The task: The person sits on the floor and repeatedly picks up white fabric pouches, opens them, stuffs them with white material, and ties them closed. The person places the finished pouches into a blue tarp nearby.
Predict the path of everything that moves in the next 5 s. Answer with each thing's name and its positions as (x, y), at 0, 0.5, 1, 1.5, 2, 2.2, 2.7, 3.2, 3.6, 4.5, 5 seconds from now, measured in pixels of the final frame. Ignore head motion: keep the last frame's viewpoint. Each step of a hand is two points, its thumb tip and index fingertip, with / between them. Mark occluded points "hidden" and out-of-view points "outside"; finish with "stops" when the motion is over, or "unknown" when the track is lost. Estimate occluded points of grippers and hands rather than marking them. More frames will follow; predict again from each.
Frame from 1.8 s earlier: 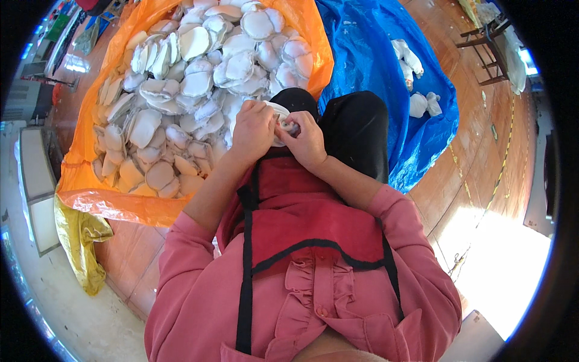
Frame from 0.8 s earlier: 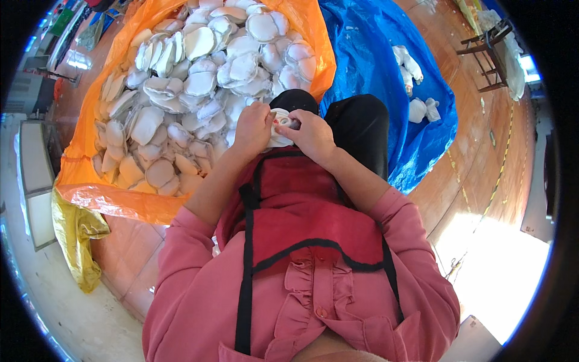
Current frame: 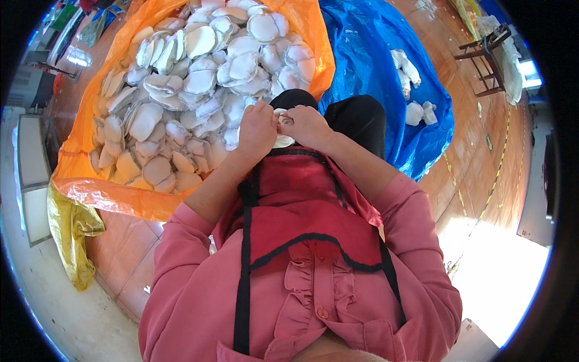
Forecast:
white fabric pouch with embroidered face: (281, 127) (278, 133) (278, 131) (293, 121) (286, 119) (286, 121) (286, 122) (281, 120) (280, 121) stops
left hand: (275, 118)/(271, 118) (276, 118)/(271, 118) (275, 119)/(275, 115) (299, 132)/(286, 111) (295, 135)/(286, 114) (295, 136)/(285, 116) (284, 128)/(274, 121) (280, 127)/(273, 110) (279, 129)/(280, 101) (278, 137)/(275, 116) (277, 122)/(275, 118)
right hand: (277, 129)/(287, 124) (278, 134)/(285, 124) (279, 132)/(285, 121) (290, 119)/(293, 117) (287, 125)/(293, 121) (285, 128)/(292, 122) (282, 130)/(290, 119) (281, 130)/(285, 116) (280, 128)/(281, 117) (281, 133)/(287, 122) (283, 132)/(290, 120)

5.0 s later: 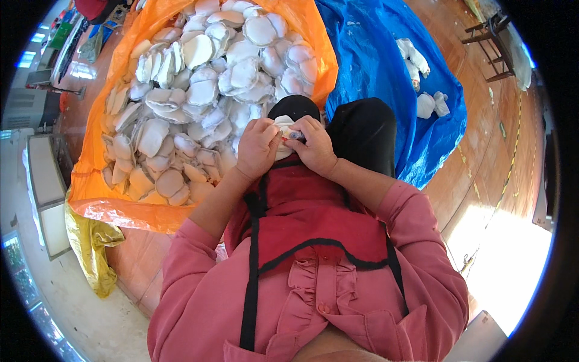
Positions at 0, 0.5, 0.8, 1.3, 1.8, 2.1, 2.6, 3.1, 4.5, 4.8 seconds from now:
white fabric pouch with embroidered face: (283, 138) (284, 138) (281, 137) (285, 134) (274, 128) (281, 144) (292, 165) (293, 170) (290, 157) (296, 161)
left hand: (279, 134)/(277, 130) (276, 132)/(274, 129) (275, 133)/(275, 125) (292, 153)/(278, 123) (280, 137)/(264, 124) (281, 147)/(270, 134) (292, 171)/(298, 139) (289, 173)/(306, 131) (292, 168)/(291, 133) (286, 156)/(294, 123)
right hand: (287, 142)/(293, 130) (288, 144)/(294, 132) (287, 143)/(293, 131) (289, 142)/(298, 131) (281, 133)/(284, 126) (291, 141)/(289, 134) (301, 165)/(300, 154) (303, 171)/(301, 160) (302, 141)/(293, 140) (313, 147)/(299, 142)

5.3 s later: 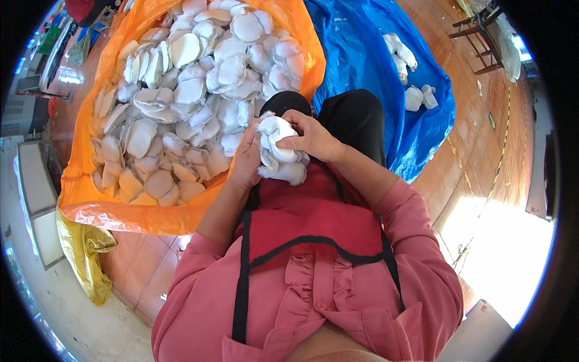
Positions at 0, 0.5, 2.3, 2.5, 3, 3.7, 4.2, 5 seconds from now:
white fabric pouch with embroidered face: (280, 149) (281, 151) (279, 158) (280, 157) (283, 159) (282, 162) (280, 159) (273, 163)
left hand: (266, 134)/(270, 117) (270, 134)/(265, 123) (267, 147)/(264, 141) (269, 147)/(266, 136) (265, 148)/(264, 139) (265, 155)/(263, 146) (260, 151)/(256, 143) (254, 155)/(250, 145)
right hand: (278, 146)/(278, 131) (277, 143)/(281, 129) (279, 144)/(283, 135) (280, 147)/(282, 137) (283, 149)/(281, 140) (279, 151)/(277, 141) (272, 146)/(269, 138) (275, 161)/(268, 142)

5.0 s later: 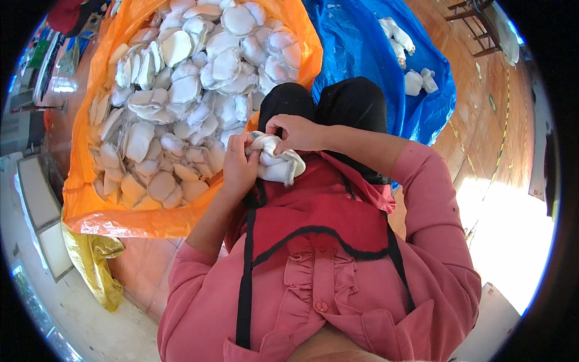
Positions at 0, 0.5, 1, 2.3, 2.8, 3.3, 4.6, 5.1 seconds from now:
white fabric pouch with embroidered face: (275, 158) (273, 170) (266, 175) (261, 181) (264, 178) (264, 180) (273, 172) (271, 175)
left hand: (255, 151)/(250, 142) (259, 169)/(250, 162) (262, 178)/(247, 171) (255, 188)/(247, 174) (258, 184)/(253, 170) (260, 185)/(251, 168) (264, 177)/(270, 169) (262, 175)/(267, 171)
right hand: (277, 156)/(269, 137) (274, 168)/(275, 147) (266, 184)/(274, 159) (265, 185)/(270, 178) (269, 181)/(275, 175) (269, 175)/(275, 173) (272, 147)/(260, 138) (259, 156)/(256, 144)

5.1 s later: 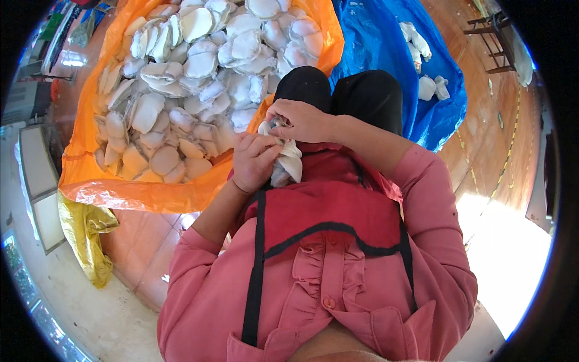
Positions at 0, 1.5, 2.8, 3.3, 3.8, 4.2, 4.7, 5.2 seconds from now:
white fabric pouch with embroidered face: (283, 155) (270, 152) (279, 126) (286, 110) (288, 115) (286, 117) (283, 113) (284, 119)
left hand: (274, 154)/(280, 149) (264, 144)/(267, 135) (288, 137)/(282, 117) (285, 121)/(283, 107) (290, 130)/(288, 108) (293, 132)/(281, 114) (285, 120)/(275, 112) (282, 109)/(274, 106)
right hand: (274, 134)/(271, 122) (290, 155)/(294, 133) (292, 134)/(300, 124) (294, 116)/(296, 106) (292, 117)/(295, 110) (288, 120)/(292, 110) (286, 121)/(297, 107) (285, 124)/(296, 109)

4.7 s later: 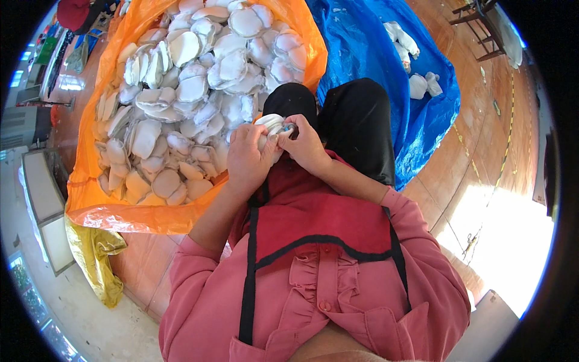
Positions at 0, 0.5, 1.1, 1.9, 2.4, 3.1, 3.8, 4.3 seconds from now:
white fabric pouch with embroidered face: (271, 132) (272, 138) (270, 136) (266, 145) (282, 148) (278, 147) stops
left hand: (272, 140)/(263, 132) (269, 129)/(261, 126) (256, 117)/(251, 121) (264, 121)/(266, 123) (268, 130)/(262, 137) (265, 125)/(260, 132) (260, 122)/(256, 130) (265, 121)/(260, 127)
right hand: (274, 139)/(285, 124) (274, 143)/(284, 126) (270, 141)/(283, 124) (274, 141)/(285, 126) (295, 141)/(295, 135) (293, 141)/(294, 138) (283, 147)/(284, 136) (278, 152)/(276, 133)

